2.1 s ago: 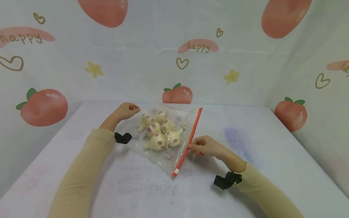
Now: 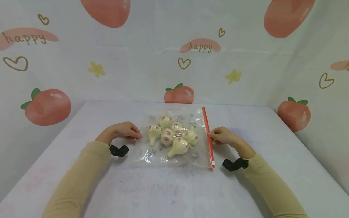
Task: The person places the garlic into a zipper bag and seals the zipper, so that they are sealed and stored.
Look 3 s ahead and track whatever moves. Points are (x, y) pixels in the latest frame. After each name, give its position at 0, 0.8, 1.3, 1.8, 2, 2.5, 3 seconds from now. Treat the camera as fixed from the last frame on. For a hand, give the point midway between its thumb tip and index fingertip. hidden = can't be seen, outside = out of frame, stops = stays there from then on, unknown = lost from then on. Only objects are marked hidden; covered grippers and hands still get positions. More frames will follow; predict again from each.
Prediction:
left hand: (138, 139) (140, 134) stops

